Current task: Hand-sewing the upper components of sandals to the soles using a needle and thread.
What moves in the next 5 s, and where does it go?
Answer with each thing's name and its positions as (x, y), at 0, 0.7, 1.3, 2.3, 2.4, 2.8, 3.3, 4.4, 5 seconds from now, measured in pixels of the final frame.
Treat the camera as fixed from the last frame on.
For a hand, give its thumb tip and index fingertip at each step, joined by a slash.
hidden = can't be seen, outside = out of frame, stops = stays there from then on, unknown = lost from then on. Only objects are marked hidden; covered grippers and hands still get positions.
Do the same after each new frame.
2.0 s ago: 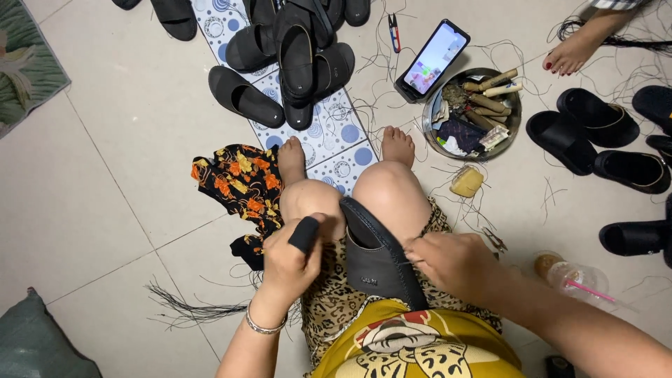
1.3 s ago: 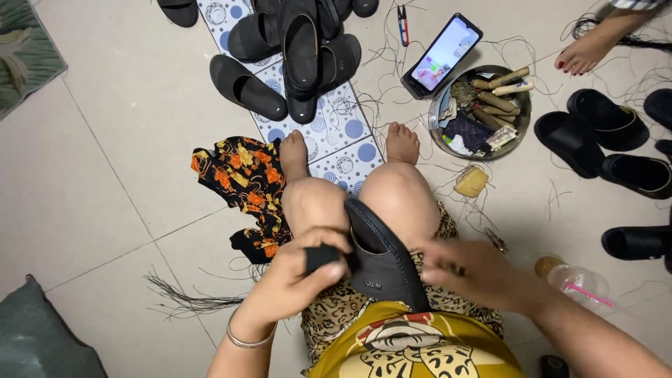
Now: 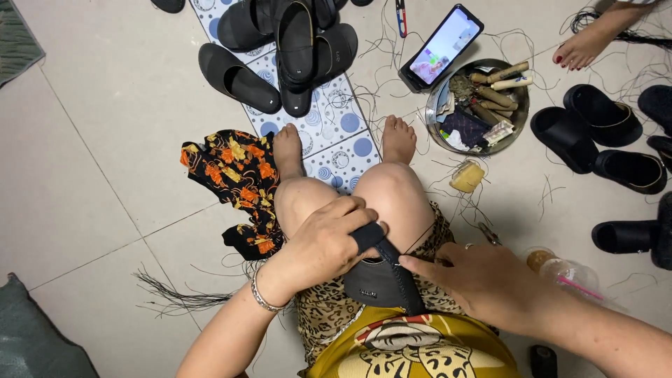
wooden-handled sewing awl: (435, 266) (424, 272) (425, 276) (474, 280) (454, 287) (454, 284) hidden hidden (442, 266)
black sewing thread strand: (422, 237) (424, 240) hidden (427, 255) (424, 258) (426, 271) (476, 223) (313, 223) (313, 232)
left hand: (373, 249)/(385, 226) (378, 242)/(367, 240) (368, 304)/(365, 297) (364, 253)/(379, 227) (355, 248)/(363, 219) (336, 254)/(340, 235) (338, 292)/(309, 311) (253, 212)/(249, 205) (384, 273)/(362, 281)
right hand: (444, 284)/(405, 259) (425, 294)/(412, 264) (424, 295)/(402, 263) (461, 298)/(444, 266) (432, 299)/(441, 303) (444, 312)/(442, 304) outside/(656, 130) (495, 228)/(490, 190) (451, 288)/(414, 262)

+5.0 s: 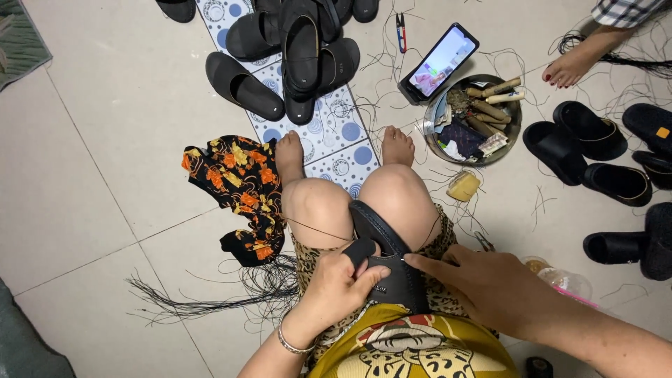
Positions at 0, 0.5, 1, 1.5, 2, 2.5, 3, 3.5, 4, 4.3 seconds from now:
wooden-handled sewing awl: (439, 265) (434, 264) (410, 258) (421, 274) (503, 275) (460, 253) (456, 263) (452, 274) hidden hidden
black sewing thread strand: (315, 228) (317, 232) (311, 230) (432, 232) (441, 259) (425, 237) (323, 237) (418, 197) (396, 188) (422, 233)
left hand: (383, 269)/(362, 277) (385, 270)/(375, 271) (366, 256)/(364, 253) (363, 260)/(375, 257) (366, 262)/(382, 255) (349, 247)/(357, 226) (292, 231)/(291, 214) (359, 260)/(371, 245) (277, 197)/(297, 215) (251, 213)/(238, 206)
right hand: (448, 286)/(412, 260) (445, 296)/(412, 252) (408, 285)/(407, 253) (417, 289)/(415, 263) (502, 293)/(476, 264) (452, 258)/(431, 245) (591, 169)/(592, 166) (432, 281)/(426, 278) (447, 229)/(452, 260) (492, 226)/(479, 200)

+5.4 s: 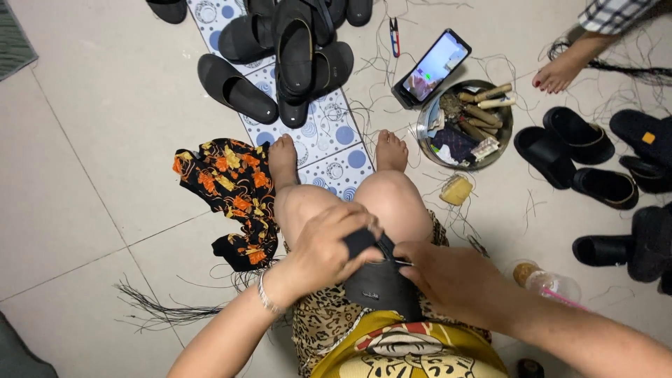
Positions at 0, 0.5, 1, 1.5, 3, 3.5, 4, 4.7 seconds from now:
wooden-handled sewing awl: (412, 262) (421, 271) (441, 279) (442, 266) (421, 268) (493, 264) (480, 296) (459, 290)
black sewing thread strand: hidden hidden (441, 235) (332, 217) hidden (438, 253) (426, 233) (424, 234)
left hand: (385, 253)/(377, 229) (366, 261)/(376, 258) (378, 265)/(382, 265) (283, 219)/(285, 195) (367, 257)/(365, 252) (361, 258)/(392, 237) (340, 246)/(339, 222) (354, 266)/(354, 243)
right hand: (409, 274)/(405, 257) (419, 285)/(413, 261) (467, 298)/(407, 266) (447, 280)/(415, 257) (416, 279)/(415, 256) (519, 281)/(475, 262) (454, 310)/(462, 308) (436, 311)/(451, 312)

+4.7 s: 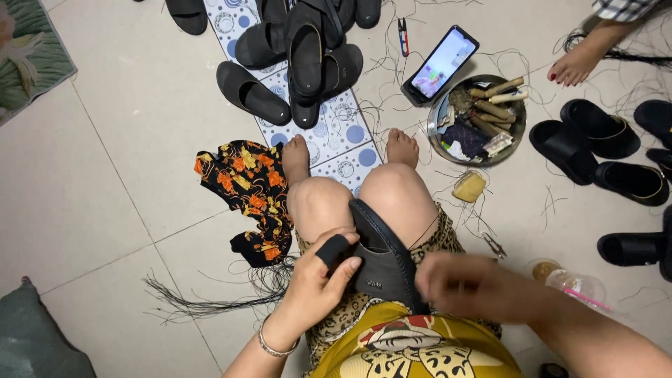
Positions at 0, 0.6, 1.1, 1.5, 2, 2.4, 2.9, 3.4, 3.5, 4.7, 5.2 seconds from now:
wooden-handled sewing awl: (460, 286) (643, 175) (457, 265) (463, 222) (445, 248) (436, 253) (418, 259) (410, 253) (405, 253) (475, 256) (428, 276)
black sewing thread strand: (425, 231) (322, 237) (320, 218) (337, 222) (305, 254) (298, 199) hidden hidden hidden (352, 240) (376, 266)
left hand: (356, 262)/(357, 240) (269, 227)/(271, 218) (212, 163)/(239, 164) (316, 194)/(321, 168) (228, 246)/(213, 252) (373, 241)/(380, 219) (383, 232)/(383, 220) (373, 281)/(371, 275) (370, 302)/(377, 286) (348, 242)/(344, 215) (362, 289)/(363, 258)
right hand: (437, 307)/(452, 307) (651, 164)/(644, 165) (432, 276)/(431, 280) (461, 197)/(462, 235) (455, 263)/(424, 244) (451, 266)/(411, 253) (427, 278)/(407, 248) (428, 273)/(422, 261) (416, 273)/(417, 263) (457, 273)/(448, 259) (407, 284)/(398, 283)

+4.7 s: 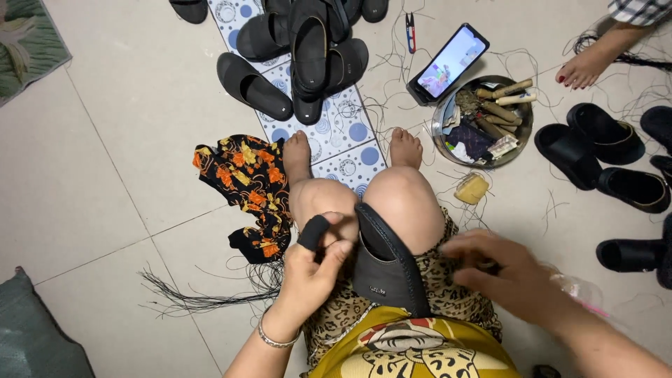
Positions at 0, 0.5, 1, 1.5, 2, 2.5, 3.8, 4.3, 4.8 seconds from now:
wooden-handled sewing awl: (478, 262) (430, 284) (443, 282) (456, 280) (442, 235) (433, 253) (402, 261) (405, 258) (533, 226)
black sewing thread strand: (352, 244) (377, 274) (438, 246) (319, 242) (336, 253) (341, 246) (375, 264) (377, 259) (435, 228)
left hand: (349, 247)/(344, 219) (363, 298)/(364, 266) (338, 298)/(337, 308) (210, 192)/(233, 209) (289, 277)/(304, 271) (335, 235)/(324, 212) (374, 273)/(371, 270) (371, 268)/(373, 234) (358, 261)/(360, 225)
right hand: (458, 278)/(449, 264) (408, 292)/(399, 290) (585, 201)/(584, 181) (435, 275)/(442, 295) (431, 264)/(410, 228) (442, 272)/(407, 256) (417, 272)/(397, 250) (415, 268)/(402, 250) (509, 237)/(483, 214)

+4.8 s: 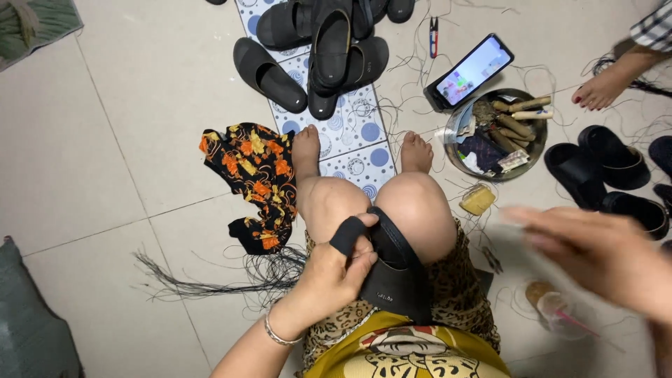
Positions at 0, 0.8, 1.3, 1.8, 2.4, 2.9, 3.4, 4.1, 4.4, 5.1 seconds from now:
black slide sandal: (397, 270) (399, 266) (410, 271) (404, 268) (399, 272) (399, 272) (400, 274) (417, 233) (407, 251) (382, 279)
wooden-handled sewing awl: (551, 237) (409, 264) (482, 262) (466, 274) (472, 276) (478, 278) (443, 295) (459, 262) (440, 281) (445, 283)
black sewing thread strand: (452, 231) (389, 261) (442, 259) (436, 262) (444, 247) (343, 248) (327, 241) (237, 285) (285, 288) (410, 262)
left hand: (372, 258)/(377, 222) (393, 274)/(384, 245) (392, 273)/(391, 226) (375, 249)/(375, 235) (354, 289)/(344, 298) (250, 213)/(274, 218) (405, 284)/(401, 253) (196, 282)/(213, 284) (248, 285)/(253, 288) (379, 274)/(389, 244)
right hand: (524, 247)/(500, 221) (426, 275)/(421, 266) (496, 277)/(451, 245) (445, 261)/(459, 285) (627, 147)/(628, 143) (451, 285)/(450, 288) (417, 293)/(420, 303) (422, 248)/(457, 204) (415, 269)/(441, 238) (458, 301)/(423, 278)

